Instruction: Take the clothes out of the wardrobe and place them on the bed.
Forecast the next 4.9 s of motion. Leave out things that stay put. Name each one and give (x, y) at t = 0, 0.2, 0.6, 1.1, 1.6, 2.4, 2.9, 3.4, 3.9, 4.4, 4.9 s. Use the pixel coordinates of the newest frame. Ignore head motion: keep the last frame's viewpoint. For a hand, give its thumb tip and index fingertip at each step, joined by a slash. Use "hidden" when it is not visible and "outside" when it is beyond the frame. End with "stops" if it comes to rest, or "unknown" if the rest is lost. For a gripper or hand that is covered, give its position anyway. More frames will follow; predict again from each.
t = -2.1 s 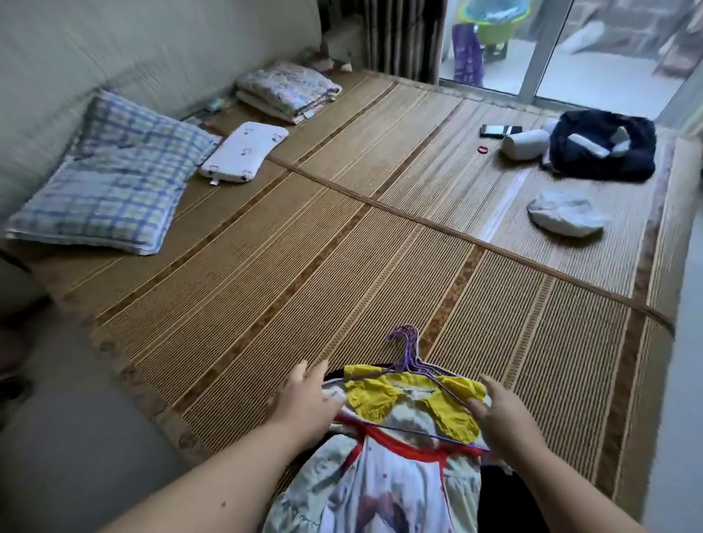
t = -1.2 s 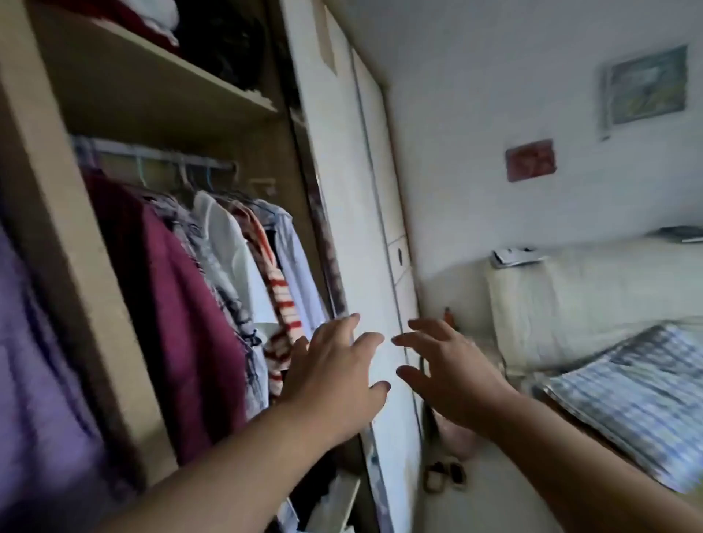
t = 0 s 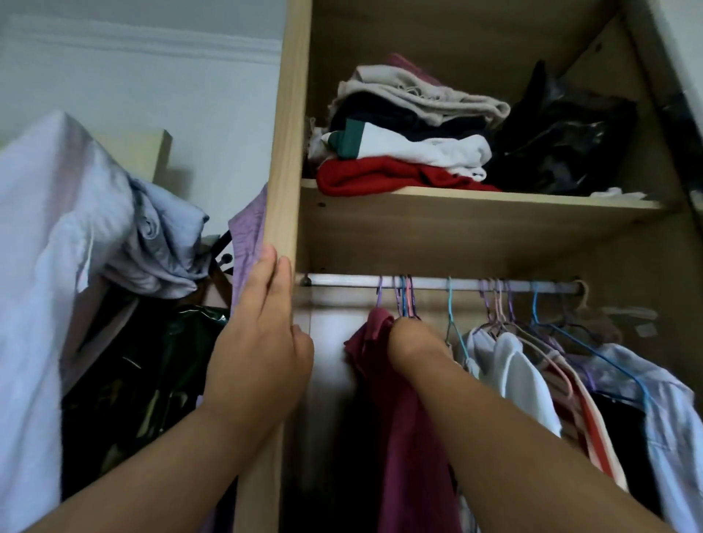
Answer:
magenta collared shirt on hanger: (406, 440) (409, 428) (400, 417) outside hidden hidden hidden hidden hidden hidden hidden
left hand: (287, 329)/(277, 262) (287, 331)/(281, 260) (290, 331)/(284, 262) (393, 371)/(398, 313) outside unknown
right hand: (398, 337)/(397, 335) (411, 329)/(404, 330) (422, 299)/(422, 308) (648, 385)/(638, 413) unknown

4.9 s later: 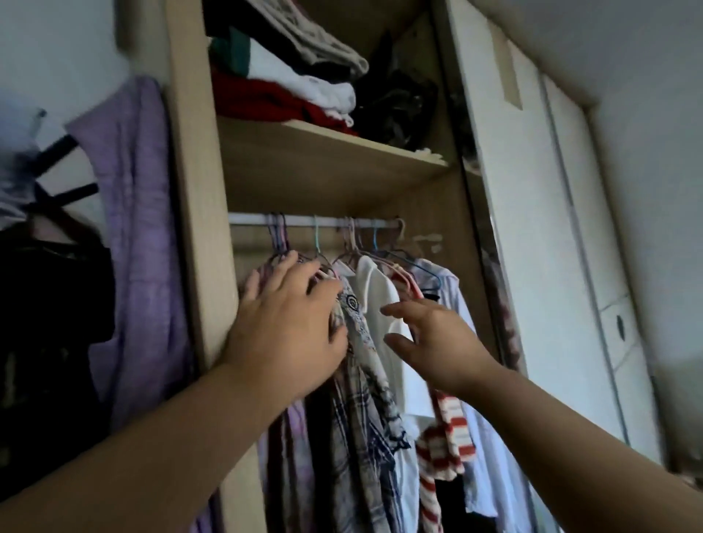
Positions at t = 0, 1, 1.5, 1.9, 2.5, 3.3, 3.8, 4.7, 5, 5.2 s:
pink floral dress on hanger: (288, 451) (291, 337) (307, 357) (439, 410) outside hidden hidden hidden hidden hidden
left hand: (346, 318)/(344, 270) (257, 241)/(247, 225) (256, 245)/(240, 233) (360, 301)/(359, 275) (613, 496)/(600, 490) unknown
right hand: (384, 334)/(377, 304) (310, 252)/(302, 256) (347, 228)/(346, 240) (487, 290)/(489, 305) outside unknown

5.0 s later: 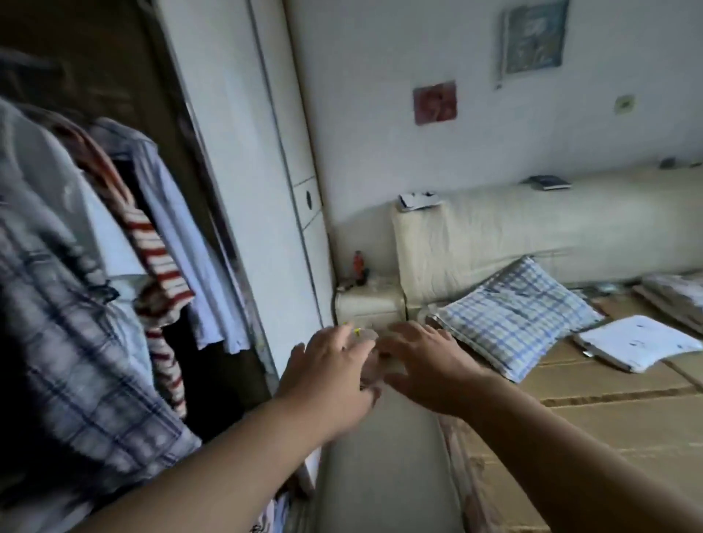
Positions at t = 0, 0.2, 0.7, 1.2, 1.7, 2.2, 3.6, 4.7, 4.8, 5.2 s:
plaid shirt on hanger: (82, 374) (82, 374) (82, 374) outside outside outside (343, 424) outside outside outside
left hand: (382, 379)/(377, 326) (255, 332)/(243, 280) outside outside outside outside (300, 324)/(311, 321) outside outside outside
right hand: (379, 370)/(364, 337) (246, 333)/(236, 289) outside outside outside outside (489, 386)/(496, 393) outside outside outside

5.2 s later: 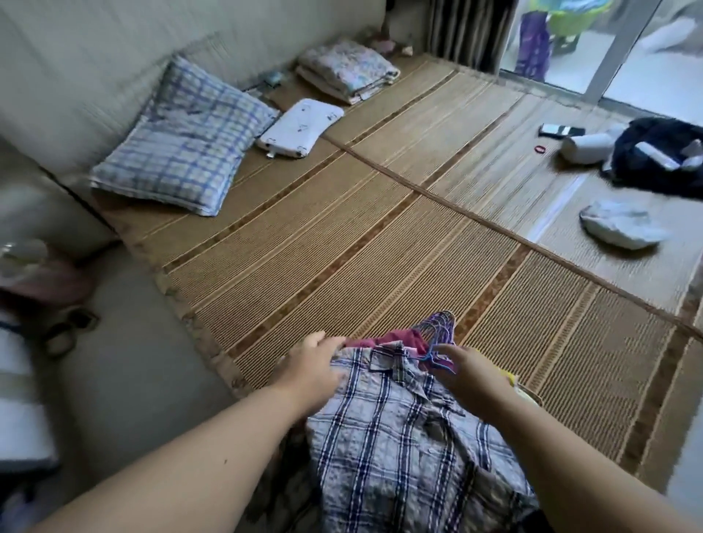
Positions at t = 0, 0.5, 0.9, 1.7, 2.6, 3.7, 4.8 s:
left hand: (343, 363)/(341, 329) outside unknown
right hand: (430, 370)/(429, 345) outside unknown

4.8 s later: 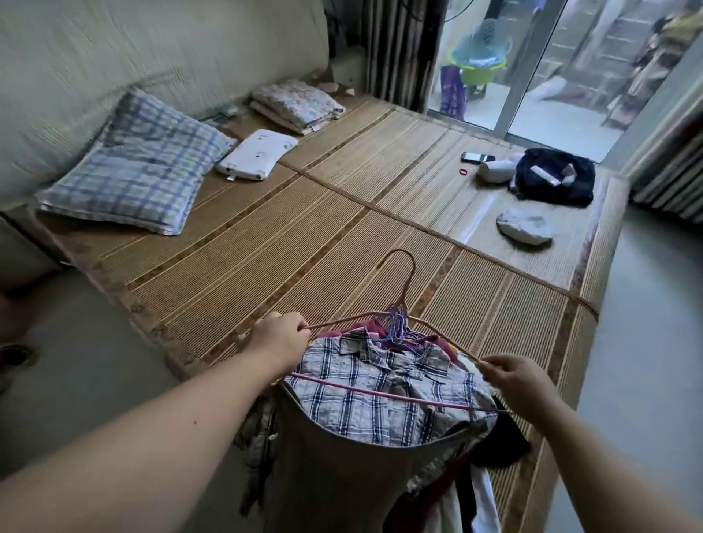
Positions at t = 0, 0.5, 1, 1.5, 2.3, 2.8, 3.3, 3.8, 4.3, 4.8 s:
gray camisole on pink hanger: (346, 478) (368, 446) (340, 424) stops
left hand: (306, 321)/(305, 329) (346, 331)/(335, 306) (250, 319)/(243, 281) unknown
right hand: (476, 368)/(473, 371) (454, 351)/(455, 339) (258, 311)/(244, 284) unknown

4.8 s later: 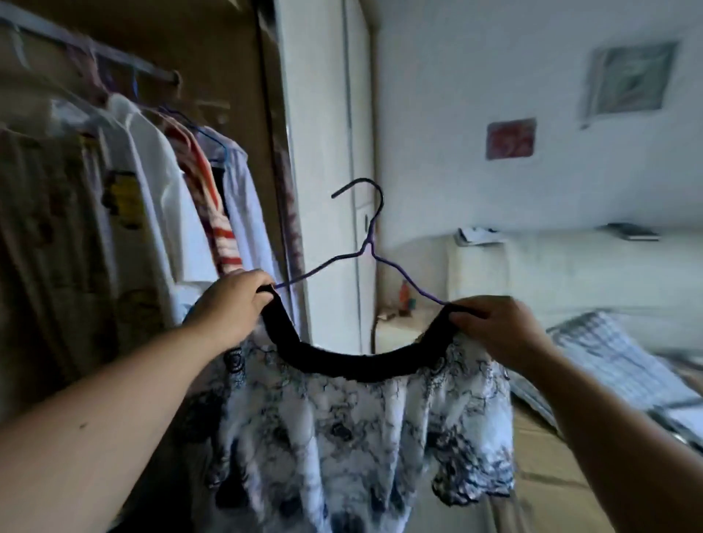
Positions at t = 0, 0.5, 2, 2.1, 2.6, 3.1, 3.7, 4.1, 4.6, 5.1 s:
white patterned blouse with black neckline on hanger: (346, 434) outside outside outside hidden hidden hidden hidden hidden hidden
yellow cartoon print pajama pants on hanger: (93, 236) (93, 236) (93, 236) (93, 236) (93, 236) (93, 236) (94, 223) (79, 233) (145, 247) (272, 306)
left hand: (267, 293)/(270, 288) (525, 513)/(532, 501) outside outside (344, 365)/(342, 295) (68, 46)/outside outside outside outside (175, 192)/(156, 143)
right hand: (450, 319)/(442, 313) outside outside outside (326, 379)/(318, 325) (176, 168)/(166, 122) (116, 125)/(102, 109) (93, 107)/(73, 108) (183, 107)/(173, 106) (341, 189)/(333, 180)

